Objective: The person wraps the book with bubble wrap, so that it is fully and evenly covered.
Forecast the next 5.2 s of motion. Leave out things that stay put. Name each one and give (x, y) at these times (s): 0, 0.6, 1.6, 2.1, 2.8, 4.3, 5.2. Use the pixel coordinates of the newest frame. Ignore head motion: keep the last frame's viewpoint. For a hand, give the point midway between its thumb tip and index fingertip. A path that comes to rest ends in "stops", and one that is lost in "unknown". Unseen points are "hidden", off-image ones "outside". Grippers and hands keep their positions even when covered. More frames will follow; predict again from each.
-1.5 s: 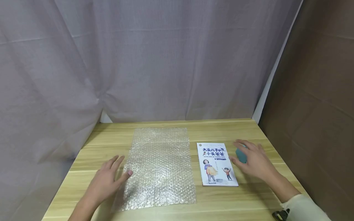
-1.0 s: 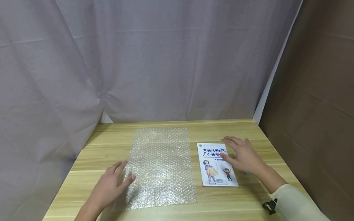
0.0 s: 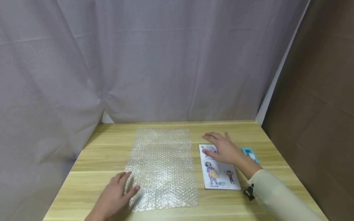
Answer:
left hand: (142, 178) (143, 183) (146, 192) (146, 193) (147, 195) stops
right hand: (208, 143) (202, 143) (195, 144) (192, 146) (189, 148) stops

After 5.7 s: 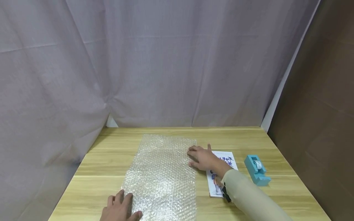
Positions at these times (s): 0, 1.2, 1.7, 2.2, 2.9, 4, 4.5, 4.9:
clear bubble wrap sheet: (163, 176) (165, 174) (166, 173) (167, 173) (168, 172) (171, 171) (173, 171) (174, 170)
left hand: (145, 203) (146, 199) (146, 197) (146, 195) (145, 193) stops

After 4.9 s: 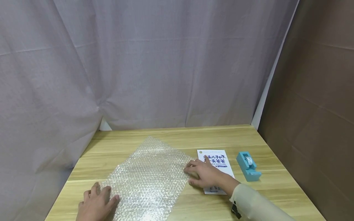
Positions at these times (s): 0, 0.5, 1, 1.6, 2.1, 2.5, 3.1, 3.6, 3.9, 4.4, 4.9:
right hand: (192, 175) (193, 176) (200, 172) (225, 174) (233, 177) (236, 180) (240, 182) stops

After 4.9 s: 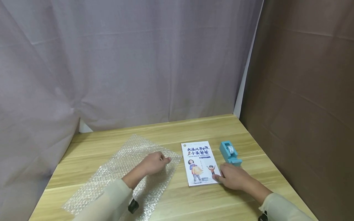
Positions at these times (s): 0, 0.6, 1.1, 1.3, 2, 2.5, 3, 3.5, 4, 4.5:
left hand: (174, 159) (181, 161) (186, 165) (188, 167) (191, 167) (193, 167) (195, 166) (198, 166) (195, 164) (192, 159)
right hand: (223, 176) (223, 176) (223, 177) (224, 178) (223, 178) (222, 177) (222, 177) (223, 179) (220, 175) (217, 169)

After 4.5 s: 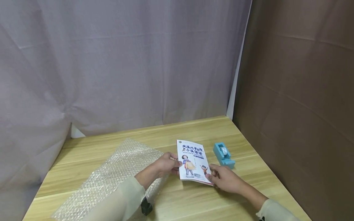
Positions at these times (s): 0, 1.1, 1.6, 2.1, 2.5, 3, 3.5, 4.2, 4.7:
white illustrated children's book: (194, 161) (194, 164) (191, 163) (188, 164) (184, 164) (179, 164) (173, 165) (169, 165) (166, 166)
left hand: (186, 162) (186, 160) (183, 160) (179, 161) (175, 161) (170, 162) (164, 163) (159, 164) (158, 165)
right hand: (211, 171) (213, 172) (211, 171) (206, 173) (202, 174) (196, 175) (189, 175) (185, 176) (183, 176)

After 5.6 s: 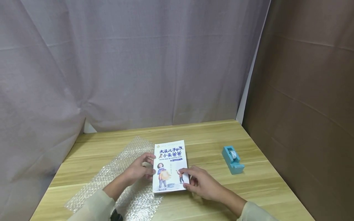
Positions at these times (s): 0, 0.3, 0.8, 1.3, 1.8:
white illustrated children's book: (170, 166) (168, 166) (166, 167) (161, 169) (156, 170)
left hand: (162, 165) (160, 165) (157, 166) (153, 167) (148, 168)
right hand: (187, 177) (186, 178) (182, 180) (177, 184) (172, 186)

